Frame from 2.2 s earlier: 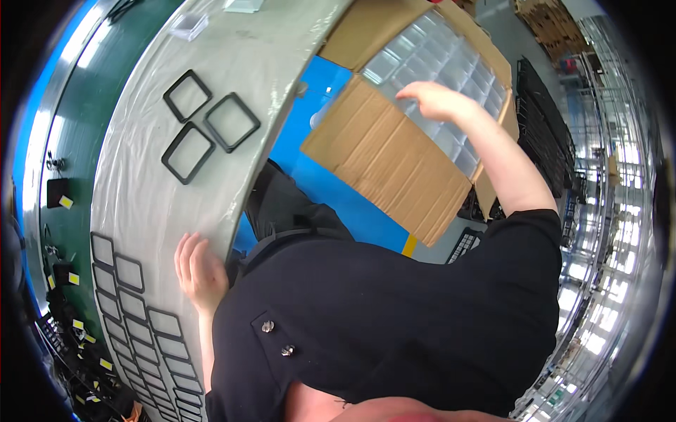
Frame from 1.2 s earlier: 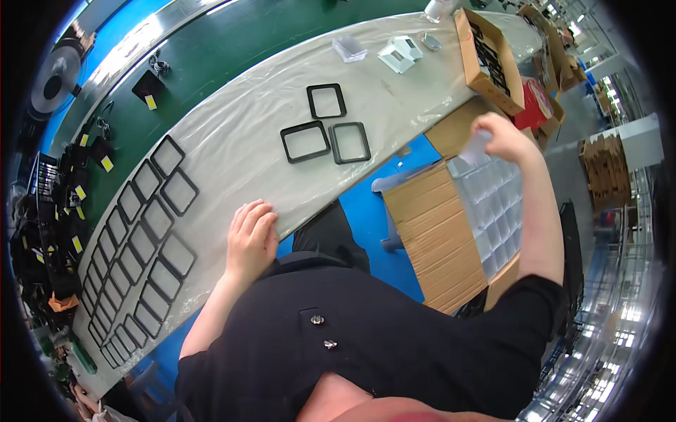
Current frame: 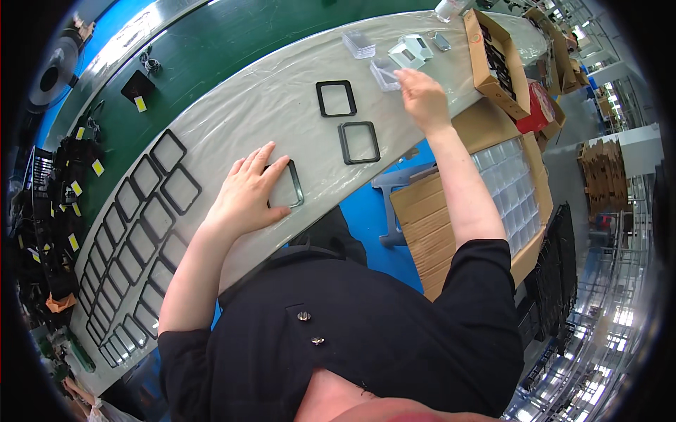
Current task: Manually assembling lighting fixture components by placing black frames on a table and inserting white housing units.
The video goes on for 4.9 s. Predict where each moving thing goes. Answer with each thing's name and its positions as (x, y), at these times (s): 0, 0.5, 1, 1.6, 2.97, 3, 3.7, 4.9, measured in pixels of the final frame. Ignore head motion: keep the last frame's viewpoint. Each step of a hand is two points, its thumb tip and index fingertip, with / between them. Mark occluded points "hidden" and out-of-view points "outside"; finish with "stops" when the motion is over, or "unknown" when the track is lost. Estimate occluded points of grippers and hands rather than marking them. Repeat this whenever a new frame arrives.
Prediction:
black rectangular frame: (281, 186) (244, 214) (194, 259) (230, 243) (203, 117) (202, 116) (192, 125) (192, 125)
single clear pane: hidden (253, 210) (195, 258) (230, 247) (203, 117) (202, 116) (192, 125) (192, 125)
stack of white reflector housings: (410, 52) (410, 52) (410, 52) (410, 52) (410, 52) (410, 52) (410, 53) (269, 120)
left hand: (282, 208)/(284, 157) (270, 241)/(212, 167) (235, 284)/(132, 227) (242, 271)/(183, 216) (211, 133)/(200, 111) (207, 134)/(197, 112) (163, 194)/(156, 174) (184, 249)/(200, 204)
right hand: (401, 82)/(396, 69) (252, 178)/(254, 164) (200, 257)/(190, 204) (208, 244)/(205, 185) (411, 91)/(418, 78) (420, 86)/(430, 73) (401, 55)/(427, 32) (292, 149)/(238, 101)

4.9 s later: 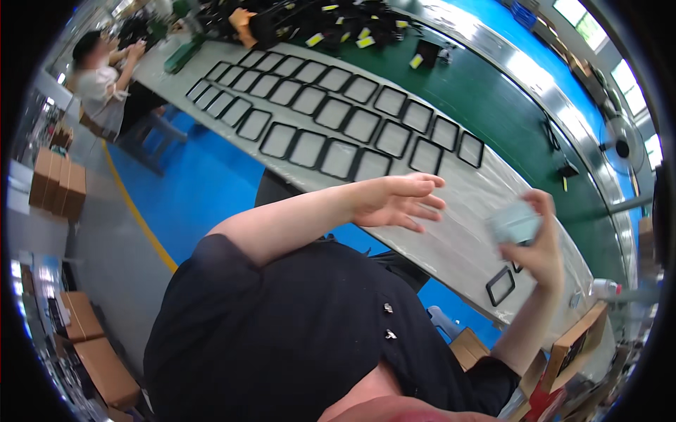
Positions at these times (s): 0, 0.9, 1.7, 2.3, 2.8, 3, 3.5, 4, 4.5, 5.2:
stack of white reflector housings: (514, 224) (210, 136) (207, 141) (206, 147) (201, 125) (193, 129) (195, 126) (198, 126) stops
white reflector housing: hidden hidden hidden (223, 135) (271, 56) (275, 56) (276, 60) (274, 61) stops
left hand: (428, 188)/(444, 187) (188, 132)/(233, 114) (187, 138)/(238, 121) (190, 141)/(227, 123) (186, 126)/(224, 113) (181, 132)/(218, 120) (183, 132)/(220, 123) (187, 133)/(223, 126) stops
right hand: (506, 250)/(527, 199) (228, 155)/(210, 108) (221, 161)/(202, 108) (225, 119)/(208, 114) (279, 45)/(282, 47) (283, 44)/(286, 45) (285, 45)/(290, 43) (275, 56)/(269, 55) stops

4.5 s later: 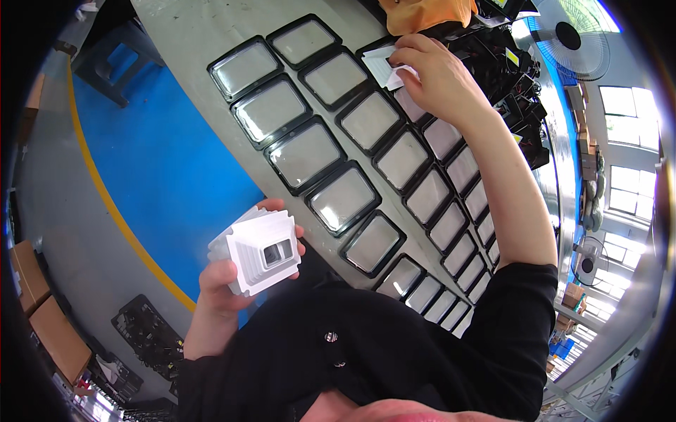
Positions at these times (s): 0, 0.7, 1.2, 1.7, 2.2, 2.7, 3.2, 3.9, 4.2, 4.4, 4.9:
stack of white reflector housings: (257, 251) (257, 243) (258, 246) (280, 204) (280, 239) (267, 220) (248, 214) (245, 211) (238, 240) (224, 235) (186, 143)
white reflector housing: hidden hidden hidden hidden hidden (349, 71) (317, 36) (306, 37) stops
white reflector housing: hidden hidden hidden hidden hidden hidden hidden hidden hidden (256, 163) (265, 57)
left hand: (232, 270)/(281, 201) (229, 261)/(276, 197) (232, 268)/(277, 198) (245, 211)/(304, 157) (248, 217)/(307, 192) (226, 214)/(309, 175) (212, 217)/(278, 169) (207, 198)/(282, 169) (202, 214)/(274, 192) (180, 223)/(252, 178) (173, 132)/(197, 94)
right hand: (407, 69)/(397, 61) (402, 67)/(395, 60) (383, 71)/(390, 58) (401, 97)/(396, 65) (343, 240)/(283, 200) (390, 53)/(384, 45) (348, 25)/(347, 23) (307, 114)/(244, 113) (267, 196)/(219, 208) (264, 119)/(259, 111) (289, 41)/(290, 36)

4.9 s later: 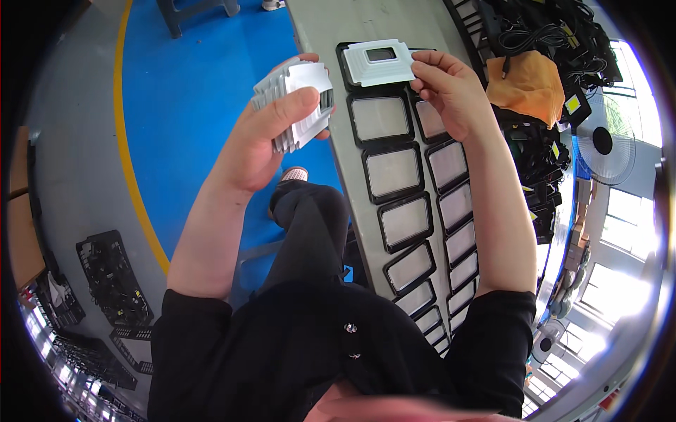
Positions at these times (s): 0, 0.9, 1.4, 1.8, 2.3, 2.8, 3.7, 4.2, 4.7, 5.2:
stack of white reflector housings: (294, 103) (332, 170) (308, 328) (320, 318) (359, 240) (333, 213) (350, 257) (335, 248) (335, 225) (313, 172)
white reflector housing: hidden hidden hidden hidden (463, 157) (432, 113) stops
white reflector housing: hidden hidden hidden hidden hidden hidden hidden (377, 251) (395, 224) (380, 115)
left hand: (304, 88)/(317, 62) (323, 147)/(378, 125) (307, 372)/(377, 263) (322, 375)/(364, 221) (365, 253)/(380, 184) (336, 221)/(348, 163) (347, 265)/(388, 218) (320, 244)/(383, 209) (319, 217)/(368, 181) (300, 157)/(337, 129)
right hand: (414, 63)/(410, 58) (350, 219)/(339, 101) (337, 354)/(339, 305) (368, 340)/(381, 332) (476, 169)/(473, 157) (453, 122)/(448, 114) (374, 288)/(366, 208) (382, 280)/(398, 223) (399, 243)/(409, 234) (404, 119)/(401, 113)

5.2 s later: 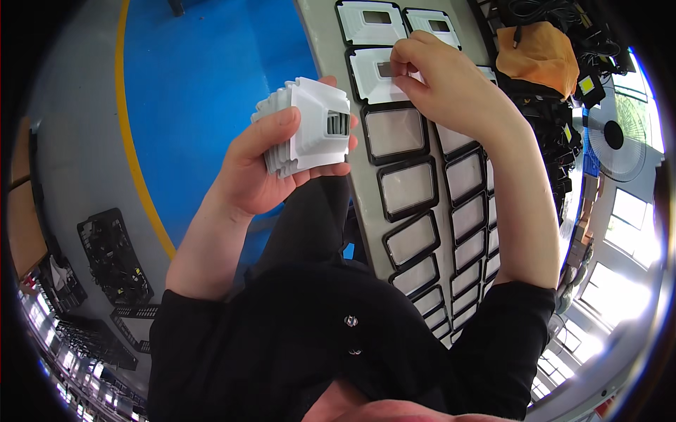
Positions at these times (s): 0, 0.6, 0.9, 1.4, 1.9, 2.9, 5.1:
stack of white reflector housings: (304, 127) (309, 133) (321, 159) (356, 227) (365, 225) (339, 176) (352, 186)
white reflector housing: hidden hidden hidden hidden (502, 186) (488, 126) (493, 122)
left hand: (287, 104)/(333, 86) (286, 110)/(342, 96) (291, 147)/(360, 95) (335, 212)/(403, 162) (361, 239)/(391, 169) (325, 186)/(342, 127) (348, 188)/(366, 138)
right hand: (406, 78)/(403, 72) (405, 74)/(404, 61) (382, 192)/(368, 161) (402, 251)/(407, 243) (508, 206)/(509, 198) (510, 140)/(501, 130) (481, 157)/(477, 148)

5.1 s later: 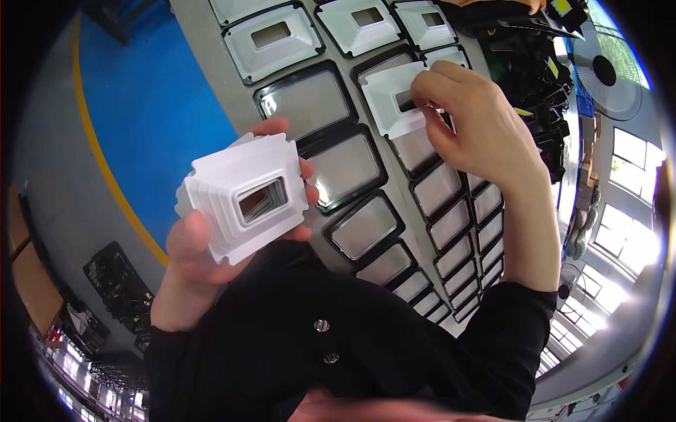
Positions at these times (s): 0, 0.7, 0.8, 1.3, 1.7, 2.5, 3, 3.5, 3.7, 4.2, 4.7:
stack of white reflector housings: (243, 197) (244, 186) (253, 187) (258, 278) (255, 320) (225, 258) (206, 190) (202, 192) (210, 190) (241, 204) (223, 192)
white reflector housing: (398, 99) (383, 81) (392, 73) stops
white reflector housing: hidden hidden hidden hidden hidden (295, 272) (312, 111) (357, 152) (322, 174) (318, 159) (322, 115)
left hand: (188, 222)/(278, 126) (193, 219)/(278, 125) (206, 214)/(295, 123) (213, 321)/(308, 200) (232, 365)/(301, 256) (197, 277)/(257, 172) (188, 216)/(225, 113) (207, 240)/(216, 123) (217, 236)/(224, 122) (254, 273)/(261, 133) (242, 272)/(248, 124)
right hand: (439, 112)/(430, 101) (423, 91)/(410, 76) (432, 101)/(421, 69) (317, 288)/(251, 230) (307, 338)/(254, 274) (315, 289)/(309, 289) (345, 120)/(336, 107) (395, 167)/(392, 148) (363, 184)/(353, 168) (367, 167)/(351, 149) (363, 125)/(352, 116)

